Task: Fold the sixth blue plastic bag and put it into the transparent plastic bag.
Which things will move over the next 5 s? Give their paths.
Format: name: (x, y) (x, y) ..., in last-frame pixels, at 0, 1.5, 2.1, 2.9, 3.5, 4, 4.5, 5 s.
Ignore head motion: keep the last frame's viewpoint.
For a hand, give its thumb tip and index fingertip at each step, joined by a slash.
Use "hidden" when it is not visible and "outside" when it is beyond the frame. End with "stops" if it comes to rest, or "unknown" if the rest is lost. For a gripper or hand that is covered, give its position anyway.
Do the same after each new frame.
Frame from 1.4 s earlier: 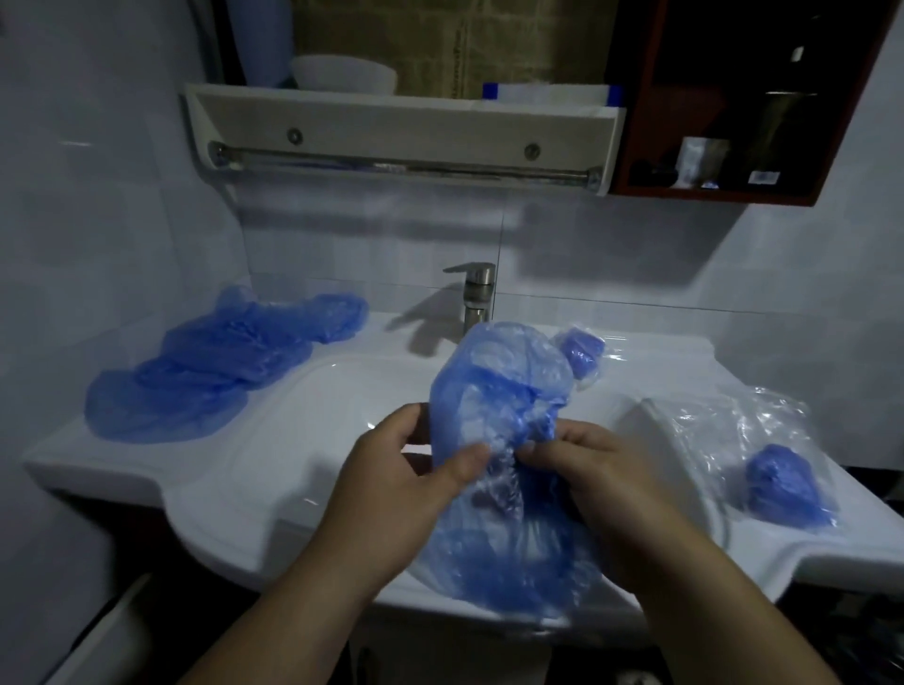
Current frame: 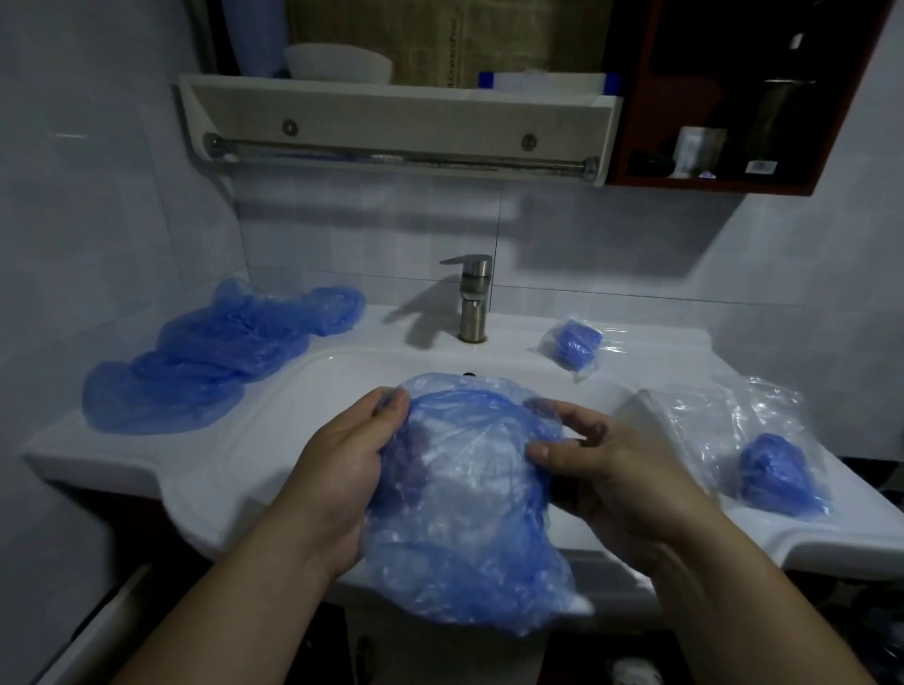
blue plastic bag: (466, 501) (543, 492) (520, 581) (505, 524) (523, 542) (570, 530) (461, 569) (503, 572)
left hand: (411, 393)/(442, 404) (501, 588)/(528, 448) (431, 590)/(492, 574) (442, 473)/(438, 478) (453, 498)/(435, 482) (452, 506)/(440, 460) (411, 495)/(406, 465) (489, 623)/(506, 540)
right hand: (523, 462)/(515, 407) (592, 439)/(580, 410) (598, 516)/(560, 517) (571, 504)/(559, 465) (598, 460)/(602, 431) (428, 533)/(446, 552) (502, 538)/(524, 564) (512, 606)/(501, 521)

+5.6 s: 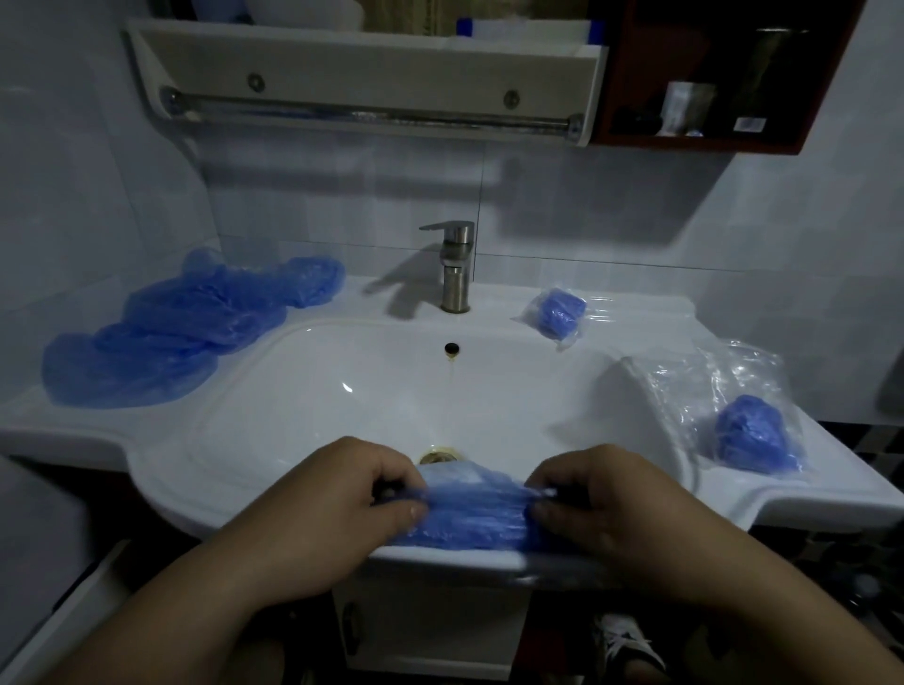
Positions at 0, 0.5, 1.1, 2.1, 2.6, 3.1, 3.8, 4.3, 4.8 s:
blue plastic bag: (470, 511) (452, 511) (424, 514) (465, 523) (576, 515) (415, 518) (452, 521) (458, 514) (453, 525)
left hand: (430, 505)/(427, 518) (421, 489)/(408, 492) (344, 456)/(360, 445) (434, 494)/(430, 500) (419, 495)/(418, 509) (340, 463)/(342, 475) (434, 504)/(483, 500) (476, 560)/(474, 537) (449, 528)/(445, 511)
right hand: (525, 506)/(535, 515) (470, 534)/(438, 466) (489, 517)/(468, 480) (513, 513)/(510, 522) (433, 546)/(411, 485) (490, 507)/(461, 477) (488, 512)/(443, 484) (462, 526)/(470, 549) (451, 590)/(447, 525)

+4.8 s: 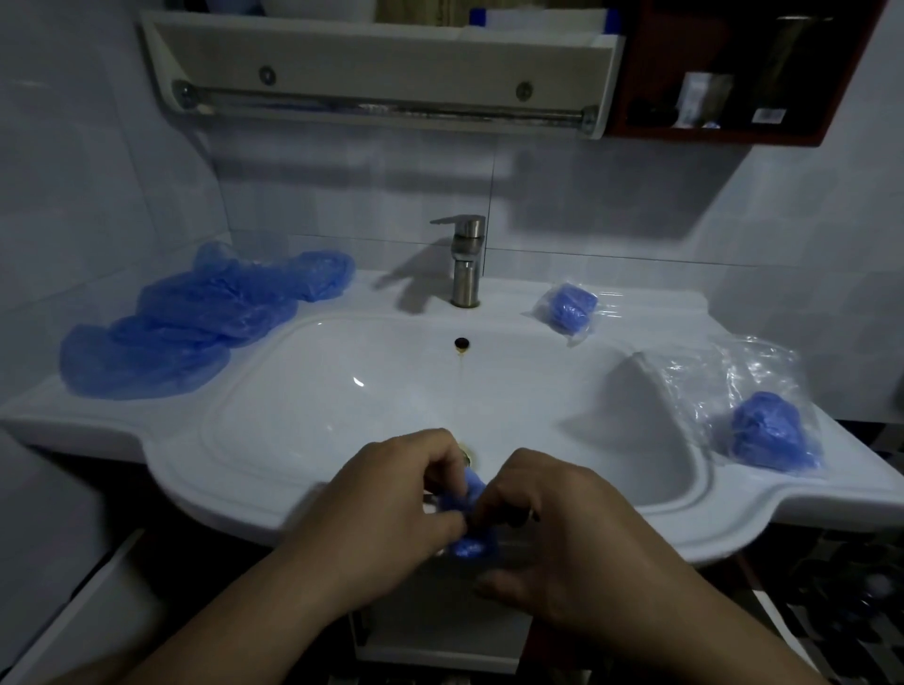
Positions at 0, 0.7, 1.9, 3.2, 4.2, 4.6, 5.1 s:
blue plastic bag: (468, 518) (477, 492) (472, 488) (470, 491) (471, 512) (472, 524) (469, 515)
left hand: (463, 522)/(459, 504) (476, 512)/(477, 502) (483, 516)/(475, 525) (470, 494)/(457, 504) (474, 491)/(449, 510) (485, 548)/(477, 517) (479, 483)/(481, 488)
right hand: (467, 583)/(462, 519) (486, 511)/(520, 517) (467, 556)/(465, 525) (470, 499)/(472, 507) (481, 501)/(487, 505) (473, 548)/(479, 519) (477, 477)/(467, 481)

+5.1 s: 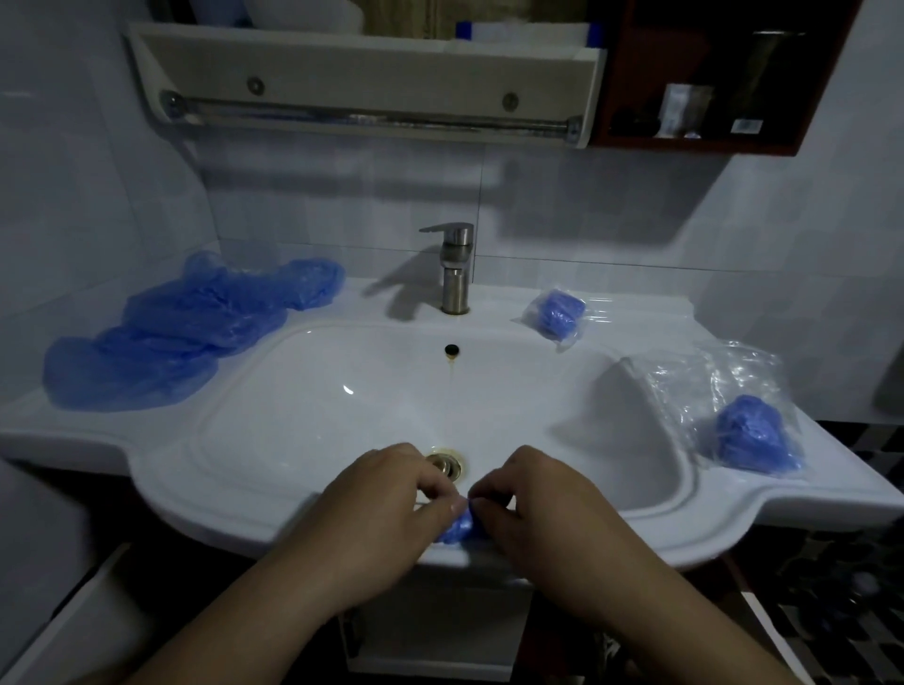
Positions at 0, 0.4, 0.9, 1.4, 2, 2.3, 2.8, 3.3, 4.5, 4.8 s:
blue plastic bag: (458, 523) (495, 492) (753, 411) (649, 393) (571, 371) (539, 397) (494, 438) (500, 440) (499, 483) (493, 490)
transparent zip bag with blue bundles: (751, 419) (751, 419) (750, 417) (653, 379) (485, 440) (490, 450) (480, 465) (494, 498) (491, 531) (481, 535)
left hand: (468, 491)/(470, 496) (492, 475)/(501, 481) (508, 430)/(525, 420) (506, 399)/(507, 390) (453, 413)/(467, 409) (468, 423)/(485, 432) (490, 429)/(513, 414) (456, 389)/(481, 379) (463, 410)/(464, 421) (471, 417)/(469, 429)
right hand: (466, 484)/(456, 489) (488, 478)/(479, 480) (757, 409)/(758, 418) (660, 409)/(659, 412) (579, 390)/(570, 371) (549, 414)/(546, 390) (508, 434)/(511, 436) (546, 399)/(557, 358) (476, 425)/(479, 368) (462, 431)/(459, 380)

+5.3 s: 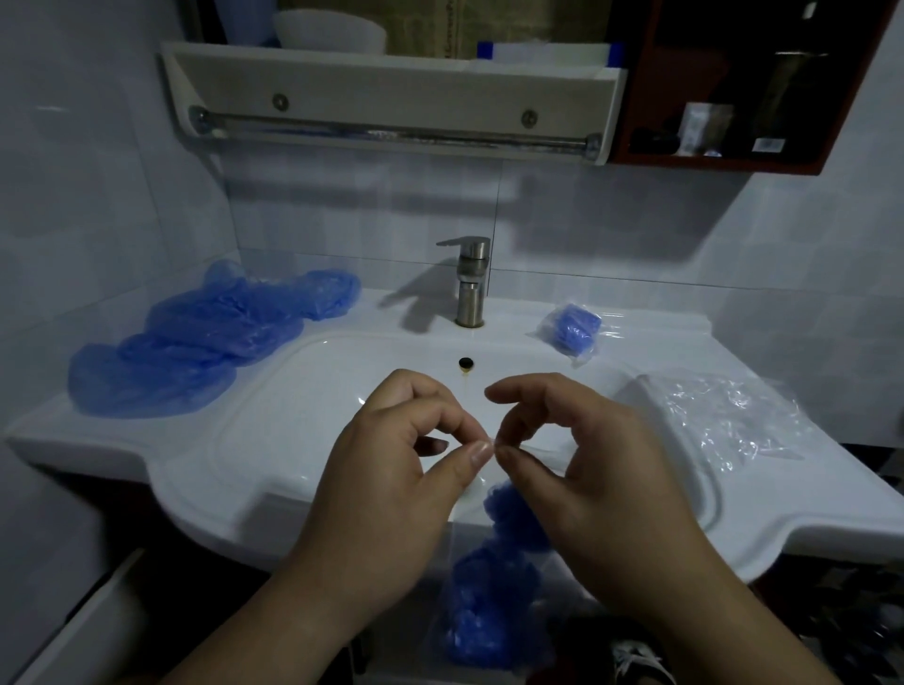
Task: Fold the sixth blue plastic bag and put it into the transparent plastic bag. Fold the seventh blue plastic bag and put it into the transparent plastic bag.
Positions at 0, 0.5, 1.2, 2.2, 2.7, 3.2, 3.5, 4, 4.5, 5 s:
blue plastic bag: (514, 516) (497, 468) (475, 405) hidden hidden hidden hidden hidden hidden hidden
transparent zip bag with blue bundles: (499, 562) (488, 514) (478, 452) (635, 335) stops
blue plastic bag: (220, 321) (220, 321) (220, 321) (220, 321) (220, 321) (247, 313) (231, 228) (488, 392) (446, 402) (462, 410)
left hand: (489, 434)/(490, 447) (434, 402)/(441, 412) (402, 376)/(409, 373) (380, 369)/(380, 347) (327, 373)/(317, 344) (231, 331)/(238, 305) (215, 248)/(225, 195) (527, 468)/(549, 456) (407, 381)/(430, 387) (396, 381)/(408, 395)
right hand: (490, 446)/(476, 396) (557, 418)/(553, 377) (505, 506)/(497, 480) (671, 327)/(669, 333) (447, 427)/(440, 424) (440, 436)/(431, 432) (452, 426)/(444, 425) (519, 379)/(498, 384) (494, 479)/(459, 410) (513, 393)/(490, 408)

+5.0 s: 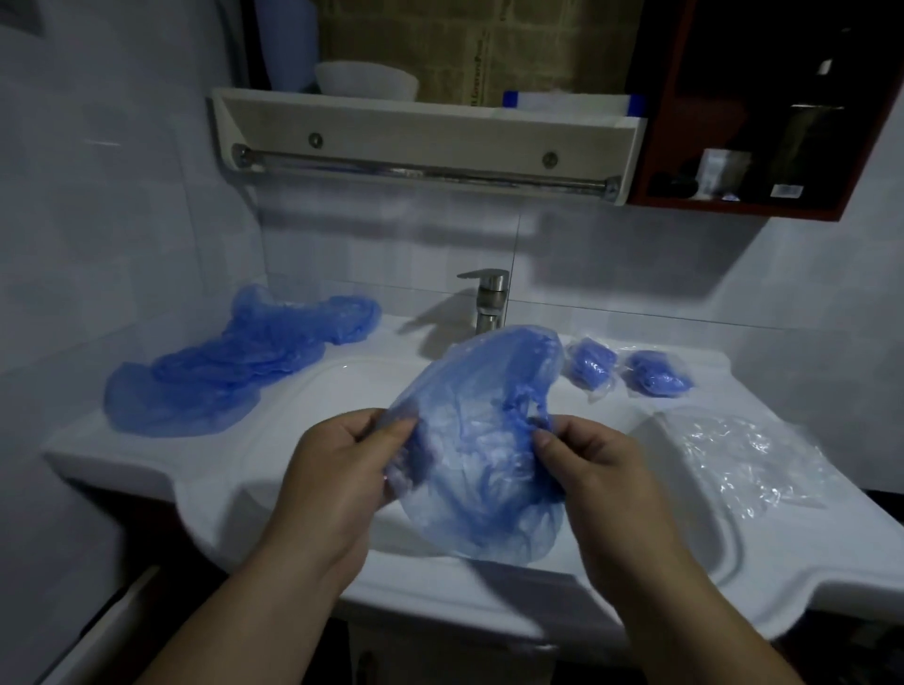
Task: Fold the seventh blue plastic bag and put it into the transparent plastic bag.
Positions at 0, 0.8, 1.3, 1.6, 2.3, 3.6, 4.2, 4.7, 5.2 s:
blue plastic bag: (480, 445) (484, 449) (475, 503) (489, 456) (528, 445) (533, 584) (508, 559) (504, 564) (535, 593)
left hand: (418, 414)/(429, 428) (410, 406)/(415, 418) (408, 415)/(427, 433) (361, 370)/(421, 396) (429, 505)/(418, 384) (463, 564)/(429, 605) (437, 500)/(433, 482) (451, 458)/(457, 432) (505, 596)/(504, 577)
right hand: (532, 430)/(509, 445) (566, 431)/(537, 421) (532, 434)/(520, 458) (562, 434)/(537, 419) (602, 419)/(585, 405) (576, 643)/(546, 573) (563, 532)/(567, 470) (579, 553)/(551, 502) (532, 537)/(508, 489)

